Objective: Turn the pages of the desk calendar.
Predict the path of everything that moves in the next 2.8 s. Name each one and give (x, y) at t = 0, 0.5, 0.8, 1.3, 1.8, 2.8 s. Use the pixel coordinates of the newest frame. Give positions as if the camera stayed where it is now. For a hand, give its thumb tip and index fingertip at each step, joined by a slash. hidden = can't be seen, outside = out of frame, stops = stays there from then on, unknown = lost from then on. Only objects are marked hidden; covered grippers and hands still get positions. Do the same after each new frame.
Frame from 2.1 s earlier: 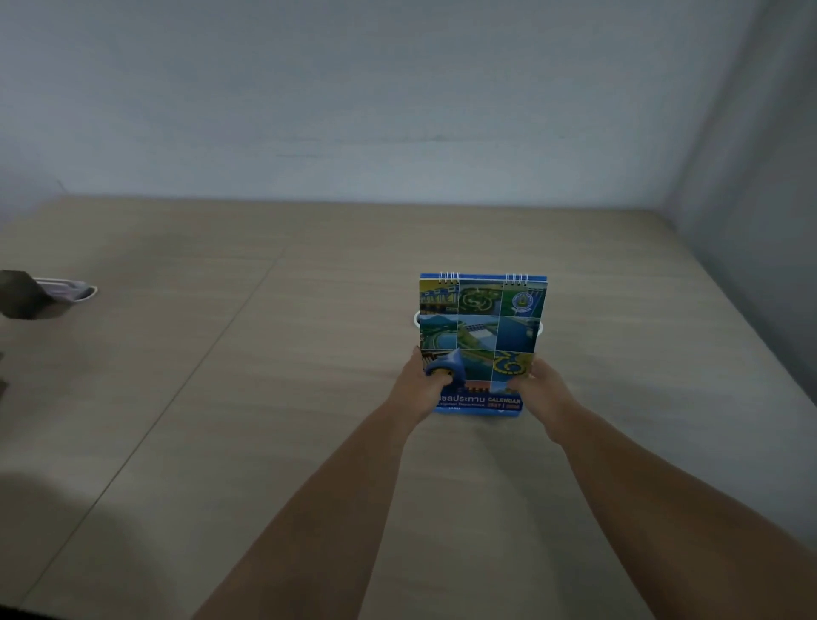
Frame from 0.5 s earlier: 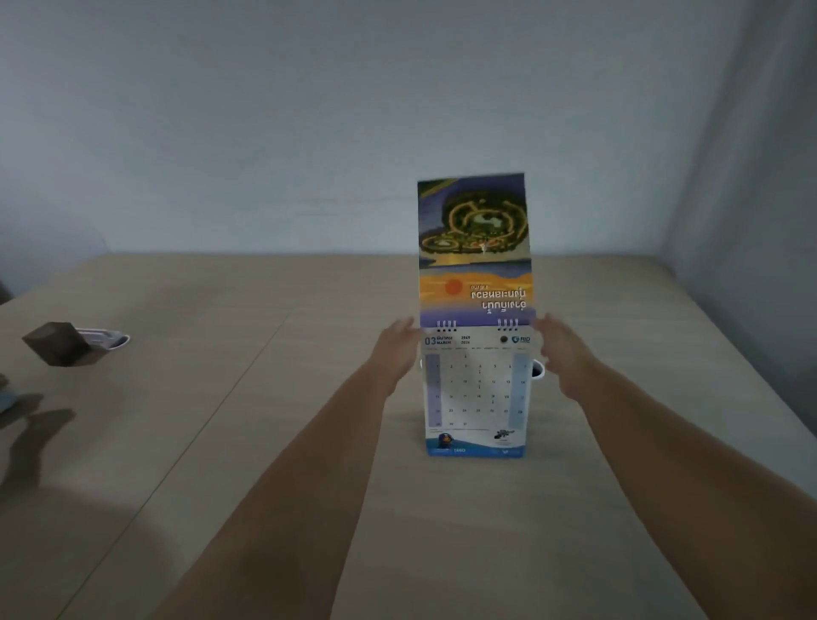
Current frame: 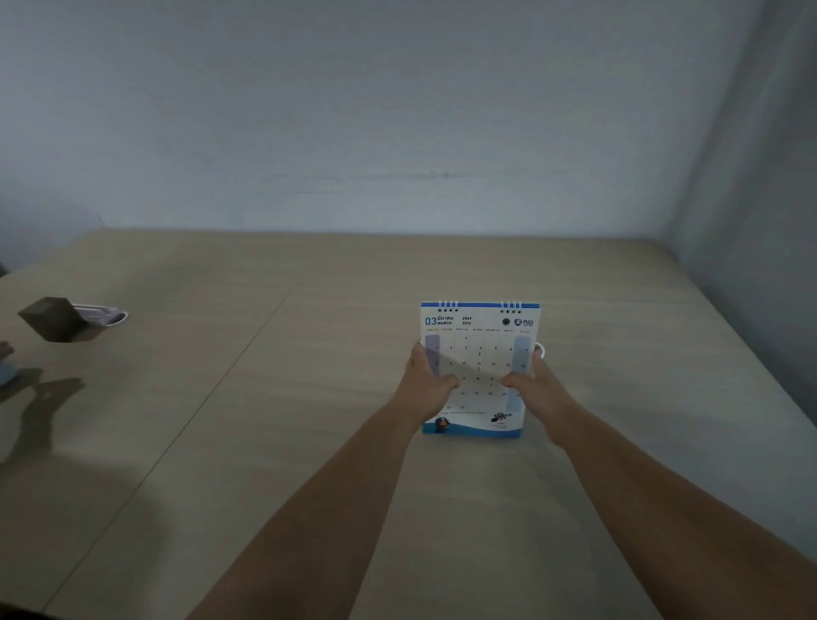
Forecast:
left hand: (456, 383)/(439, 357) (426, 320)/(437, 328) (433, 297)/(443, 284) (447, 391)/(434, 358) (409, 296)/(428, 287) (429, 292)/(405, 302)
right hand: (500, 381)/(507, 349) (556, 326)/(547, 328) (530, 273)/(519, 270) (504, 374)/(514, 355) (565, 286)/(544, 293) (528, 280)/(529, 299)

